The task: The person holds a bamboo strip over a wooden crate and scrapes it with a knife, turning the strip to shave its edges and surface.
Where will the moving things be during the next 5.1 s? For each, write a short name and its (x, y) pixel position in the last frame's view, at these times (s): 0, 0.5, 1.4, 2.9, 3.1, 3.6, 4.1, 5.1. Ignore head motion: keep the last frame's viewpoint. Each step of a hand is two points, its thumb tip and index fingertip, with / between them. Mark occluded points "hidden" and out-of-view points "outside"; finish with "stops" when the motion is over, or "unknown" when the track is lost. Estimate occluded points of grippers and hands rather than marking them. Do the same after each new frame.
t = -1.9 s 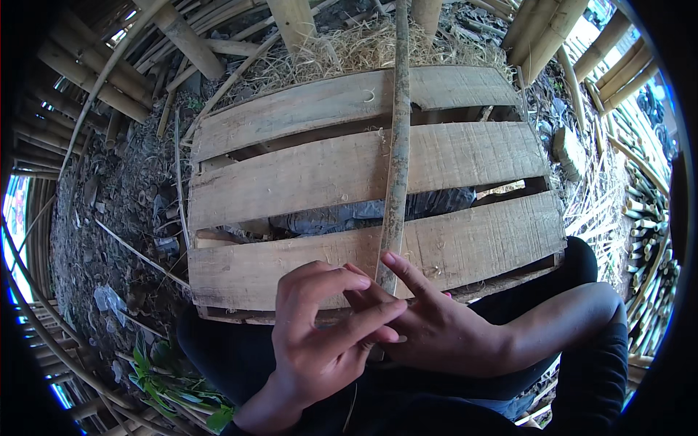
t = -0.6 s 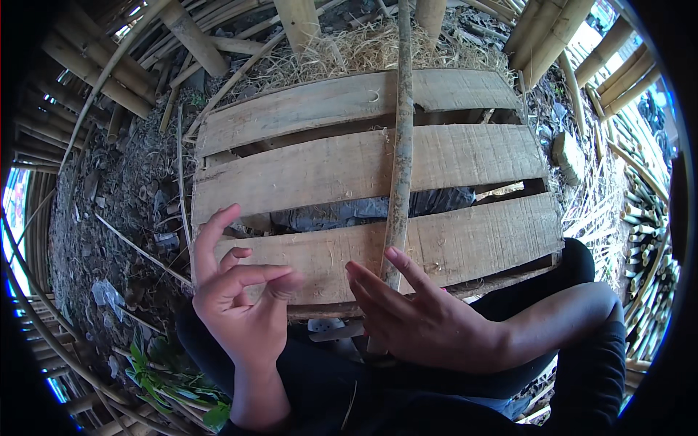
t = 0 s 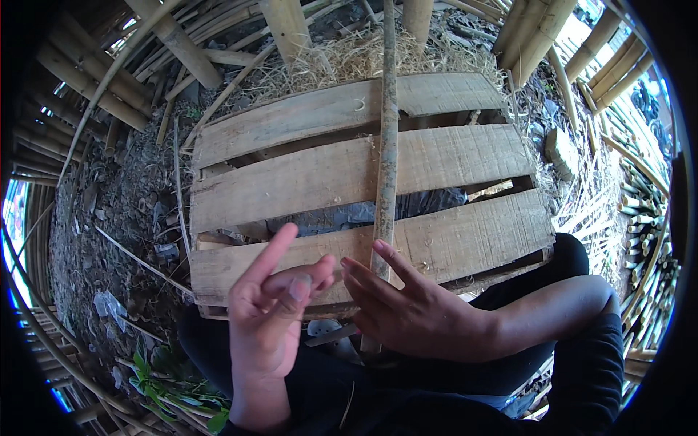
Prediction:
long flat bamboo strip: (387, 169) (387, 169) (387, 169) (387, 169) (387, 169) (401, 172) (394, 169) (400, 182)
knife with pink handle: (345, 332) (346, 330) hidden (387, 225) (384, 233) (386, 222) (408, 192) (392, 215)
right hand: (368, 331)/(377, 301) (365, 329)/(373, 296) (379, 317)/(373, 294) (374, 256)/(382, 257) (374, 258)/(381, 263) (378, 253)/(399, 253) (394, 247)/(391, 219) (402, 242)/(388, 234)

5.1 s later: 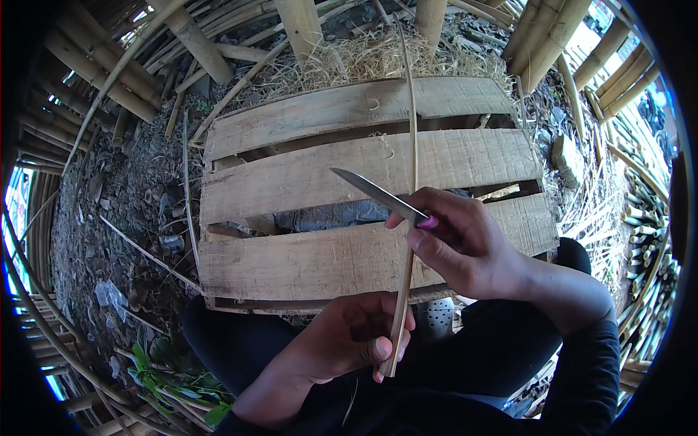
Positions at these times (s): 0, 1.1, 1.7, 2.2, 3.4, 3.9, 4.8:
long flat bamboo strip: (414, 180) (400, 176) (397, 172) (397, 173) (376, 162) (377, 161) (394, 168)
knife with pink handle: (406, 211) (403, 206) (402, 211) (399, 212) (428, 123) (374, 202) (384, 222)
left hand: (389, 347)/(411, 323) (386, 331)/(428, 305) (387, 340)/(419, 305) (377, 354)/(424, 293) (330, 274)/(373, 270) (343, 271)/(349, 294) (363, 266)/(391, 255)
right hand: (415, 238)/(401, 230) (400, 241)/(395, 199) (399, 252)/(396, 205) (399, 251)/(395, 206) (442, 136)/(435, 146) (396, 194)/(411, 222) (413, 212)/(414, 241)

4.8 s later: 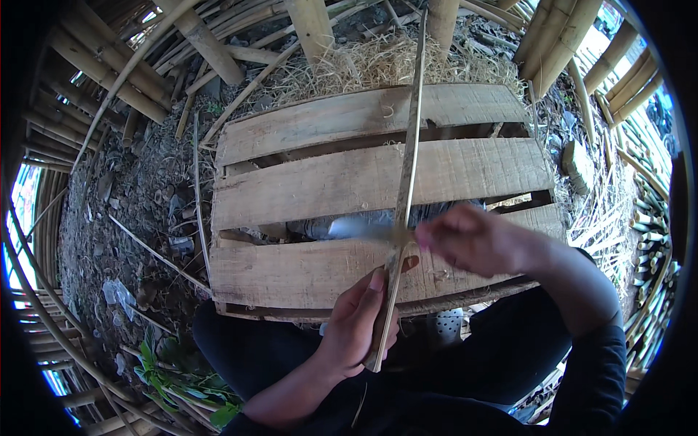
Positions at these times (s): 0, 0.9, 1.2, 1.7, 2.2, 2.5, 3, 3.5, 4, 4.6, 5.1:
long flat bamboo strip: (408, 177) (383, 185) (379, 182) (383, 175) (381, 177) (382, 178) (391, 194) (396, 176) (402, 171) stops
knife with pink handle: (398, 233) (427, 180) (427, 184) (417, 202) (415, 211) (416, 202) (419, 188) (385, 249) (387, 256) (388, 247) (382, 264)
left hand: (376, 277)/(403, 265) (346, 276)/(382, 256) (351, 281)/(386, 246) (351, 273)/(356, 291) (352, 274)/(356, 290) (353, 274)/(355, 293) (364, 275)/(378, 292) (360, 274)/(386, 248) (369, 274)/(391, 246) (357, 275)/(380, 247) (359, 270)/(388, 246)
right hand: (427, 224)/(427, 252) (437, 224)/(425, 239) (457, 195)/(454, 230) (441, 203)/(454, 242) (436, 209)/(451, 243) unknown

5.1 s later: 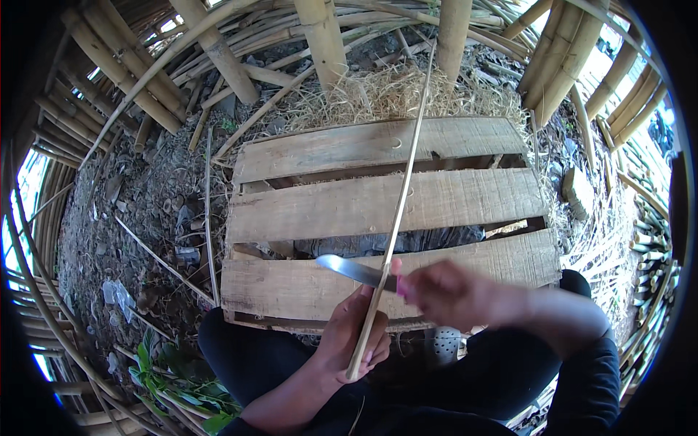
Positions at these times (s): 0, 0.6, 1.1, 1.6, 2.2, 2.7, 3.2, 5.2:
long flat bamboo strip: (404, 196) (396, 191) (394, 196) (390, 199) (397, 198) (394, 194) (391, 197) (392, 201)
knife with pink handle: (384, 281) (409, 215) (397, 233) (392, 244) (376, 303) (366, 302) (364, 305) (355, 333)
left hand: (362, 287)/(390, 267) (356, 284)/(385, 263) (354, 285)/(384, 262) (345, 287)/(381, 258) (349, 272)/(391, 255) (359, 264)/(386, 243) (358, 275)/(386, 242) (355, 265)/(380, 241)
right hand: (403, 283)/(417, 305) (398, 279)/(409, 303) (416, 236)/(409, 269) (411, 251)/(407, 285) (396, 312)/(390, 327) (408, 270)/(405, 292) (381, 308)/(396, 341) (379, 328)/(392, 351)

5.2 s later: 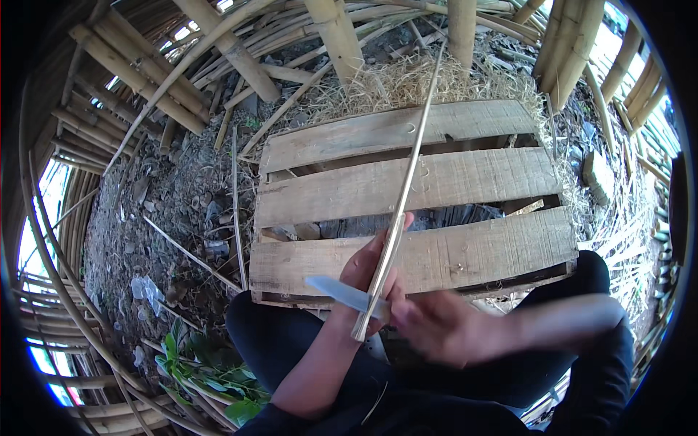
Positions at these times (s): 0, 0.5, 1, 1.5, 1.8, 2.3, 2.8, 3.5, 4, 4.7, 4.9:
long flat bamboo strip: (409, 180) (408, 175) (418, 144) (422, 142) (421, 145) (426, 151) (421, 156) (428, 154) (427, 154) (424, 152) (422, 151)
knife with pink handle: (375, 306) (375, 299) (405, 244) (395, 253) (395, 262) (410, 239) (409, 239) (399, 270) (397, 270) (409, 272) (419, 273)
left hand: (375, 240)/(400, 220) (374, 235)/(403, 225) (399, 185)/(416, 191) (394, 188)/(420, 190) (397, 189)/(421, 191) (405, 194)/(424, 195) (399, 192)/(420, 194) (406, 194)/(428, 196) (406, 192)/(429, 192) (398, 187)/(428, 183) (398, 185)/(429, 181)
right hand: (397, 301)/(411, 326) (394, 297)/(405, 333) (422, 237)/(437, 272) (411, 255)/(410, 279) (412, 264)/(418, 291) (432, 239)/(441, 274) (428, 237)/(435, 271) (411, 273)/(432, 297) (417, 277)/(446, 286) (435, 268)/(447, 253) (440, 265)/(456, 260)

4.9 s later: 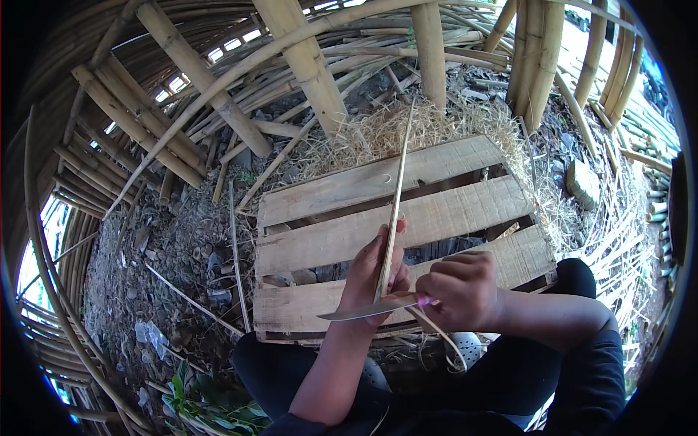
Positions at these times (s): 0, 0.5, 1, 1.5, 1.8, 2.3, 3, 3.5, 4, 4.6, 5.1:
long flat bamboo strip: (396, 198) (389, 196) (392, 199) (396, 198) (397, 197) (396, 197) (391, 199) (401, 206) (396, 219) (392, 227) (390, 224)
knife with pink handle: (397, 303) (407, 225) (382, 295) (378, 305) (382, 306) (410, 236) (424, 201) (425, 203) (387, 316) stops
left hand: (377, 231)/(405, 224) (369, 232)/(393, 224) (373, 239)/(395, 228) (378, 237)/(401, 229) (381, 236)/(403, 229) (374, 238)/(395, 233) (369, 238)/(398, 232) (386, 270)/(405, 293) (370, 303)/(386, 327) (375, 307)/(387, 332) (373, 305)/(392, 323)
right hand: (415, 295)/(428, 289) (410, 265)/(407, 283) (400, 293)/(413, 299) (398, 299)/(412, 319) (410, 283)/(414, 301) (414, 285)/(409, 298) (434, 204)/(437, 237) (433, 214)/(437, 219) (396, 307)/(422, 308) (405, 291)/(422, 300) (397, 319)/(418, 307)

